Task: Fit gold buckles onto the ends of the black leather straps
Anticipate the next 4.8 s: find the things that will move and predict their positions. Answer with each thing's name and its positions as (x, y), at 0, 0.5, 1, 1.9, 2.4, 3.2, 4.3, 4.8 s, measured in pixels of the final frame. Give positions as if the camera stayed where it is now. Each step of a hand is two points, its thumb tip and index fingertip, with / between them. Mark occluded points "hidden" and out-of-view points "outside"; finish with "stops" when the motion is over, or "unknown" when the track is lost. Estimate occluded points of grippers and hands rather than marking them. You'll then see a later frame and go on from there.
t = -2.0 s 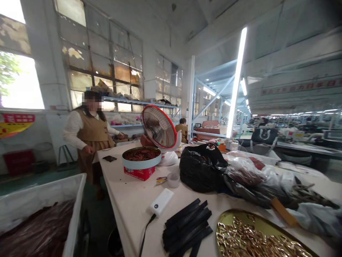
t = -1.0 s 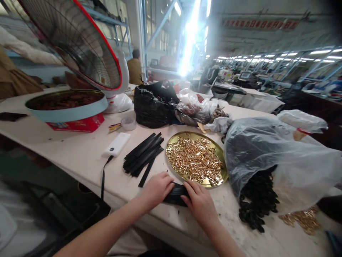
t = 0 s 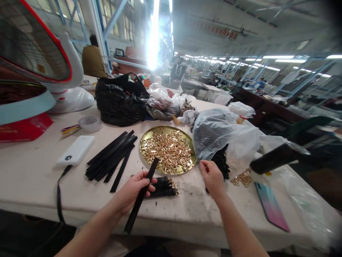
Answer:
black leather strap: (142, 194) (145, 199) (147, 203) (150, 210) (150, 219) (155, 220) (151, 207) (155, 208)
small black keeper loop: hidden hidden hidden (177, 181) (169, 189) (169, 187) (169, 189) (172, 190)
left hand: (151, 180)/(153, 177) (155, 188)/(156, 184) (154, 194)/(161, 184) (162, 197)/(165, 188) (160, 204)/(167, 189) (160, 204)/(166, 190) (158, 195)/(163, 187) (165, 207)/(168, 191)
right hand: (204, 166)/(202, 164) (208, 177)/(207, 174) (207, 174)/(207, 174) (181, 178)/(176, 179) (172, 186)/(170, 181) (172, 186)/(169, 181) (172, 189)/(170, 184) (175, 188)/(173, 184)

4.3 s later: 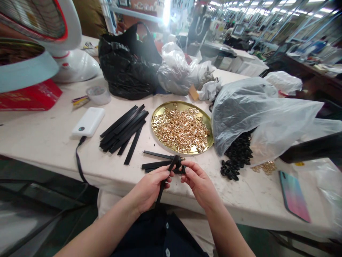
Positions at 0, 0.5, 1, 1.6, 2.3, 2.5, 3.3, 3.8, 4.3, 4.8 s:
black leather strap: (164, 183) (168, 184) (168, 199) (164, 181) (161, 181) (160, 180) (162, 181) (162, 186) (165, 190) (168, 188)
small black keeper loop: (183, 168) (186, 169) (184, 170) (184, 170) (182, 170) (182, 170) (182, 174) (178, 180) (181, 188) (179, 183)
left hand: (171, 173)/(176, 166) (178, 186)/(181, 170) (177, 190)/(185, 175) (175, 175)/(172, 185) (171, 176)/(170, 185) (171, 177)/(171, 187) (173, 180)/(173, 189) (174, 183)/(176, 189) (174, 188)/(178, 186) (169, 188)/(177, 165)
right hand: (187, 169)/(184, 164) (189, 168)/(187, 164) (187, 169)/(185, 164) (188, 170)/(185, 165) (186, 172)/(183, 166) (185, 172)/(183, 166) (184, 173)/(186, 176) (180, 179)/(181, 176) (182, 185)/(181, 189) (177, 188)/(178, 188)

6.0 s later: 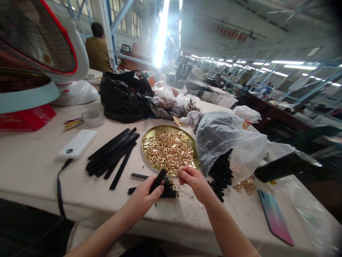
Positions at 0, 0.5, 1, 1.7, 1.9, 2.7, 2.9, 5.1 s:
black leather strap: (151, 191) (147, 204) (145, 201) (145, 208) (147, 207) (150, 209) (151, 209) hidden
gold buckle: (178, 176) (161, 194) (160, 192) (161, 198) (162, 199) (165, 200) (166, 202) hidden
left hand: (163, 187)/(162, 187) (162, 188)/(161, 191) (159, 187)/(158, 191) (163, 194)/(159, 198) (163, 195)/(159, 199) (166, 197)/(163, 203) (167, 199)/(164, 205) unknown
right hand: (179, 171)/(178, 176) (160, 192)/(163, 186) (162, 192)/(161, 188) (164, 194)/(164, 197) (163, 195)/(164, 199) (166, 195)/(166, 199) (167, 196)/(167, 201) unknown

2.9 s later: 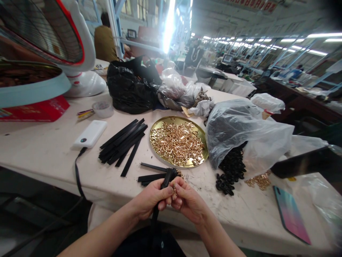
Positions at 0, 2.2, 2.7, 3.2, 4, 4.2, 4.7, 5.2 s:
black leather strap: (160, 196) hidden hidden (156, 189) (154, 192) stops
gold buckle: (174, 191) hidden hidden (170, 178) (163, 180) (164, 180) (166, 180) (166, 182)

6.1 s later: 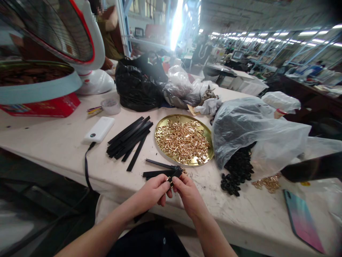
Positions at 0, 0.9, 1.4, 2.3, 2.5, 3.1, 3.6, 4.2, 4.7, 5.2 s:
black leather strap: (159, 191) (161, 191) (162, 193) (162, 195) (162, 195) (161, 193) (159, 190) (164, 185) (162, 192) (171, 186)
gold buckle: (170, 181) (173, 182) (171, 183) (173, 188) (172, 188) (170, 183) (168, 183) (170, 180) (171, 183) (179, 180)
small black keeper loop: hidden hidden hidden hidden hidden hidden hidden hidden (227, 180) (212, 173)
left hand: (172, 182)/(171, 190) (173, 184)/(171, 190) (175, 187)/(171, 194) (172, 186)/(170, 199) (172, 186)/(170, 198) (172, 187)/(170, 198) (173, 186)/(172, 178) (178, 183)/(172, 188) (180, 186)/(174, 190) (185, 183)/(181, 188)
right hand: (174, 177)/(174, 181) (177, 176)/(177, 183) (176, 182)/(177, 187) (173, 189)/(172, 187) (173, 187)/(173, 187) (175, 183)/(175, 186) (175, 189)/(170, 189) (232, 185)/(230, 181) (230, 183)/(229, 182) (214, 177)/(214, 177)

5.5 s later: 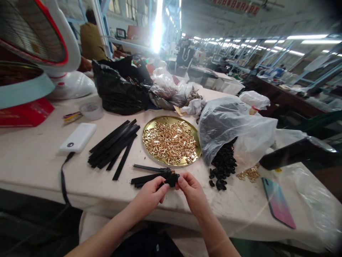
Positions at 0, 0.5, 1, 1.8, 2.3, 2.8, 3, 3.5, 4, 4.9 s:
black leather strap: (156, 191) (156, 194) (153, 192) (150, 199) (151, 204) (148, 205) (148, 206) (146, 211) (154, 231) (155, 224)
gold buckle: (164, 183) (164, 185) (162, 184) (167, 192) (172, 188) (172, 194) (172, 196) (175, 203) (179, 225) (181, 220)
small black keeper loop: (178, 178) (174, 182) (169, 184) (163, 202) (163, 197) (160, 199) (160, 200) (159, 206) (163, 229) (167, 222)
left hand: (170, 185)/(169, 192) (169, 187)/(168, 193) (163, 187)/(164, 179) (164, 196)/(162, 193) (161, 205)/(166, 197) (159, 208)/(165, 195) (158, 208)/(165, 196) (156, 215)/(160, 210) (161, 239)/(167, 227) (163, 230)/(160, 232)
right hand: (180, 179)/(179, 182) (175, 182)/(176, 181) (167, 189)/(169, 184) (164, 197)/(168, 193) (168, 191)/(172, 186) (165, 196)/(165, 192) (164, 198)/(164, 192) (164, 204)/(168, 201) (168, 228)/(168, 225) (171, 221)/(172, 220)

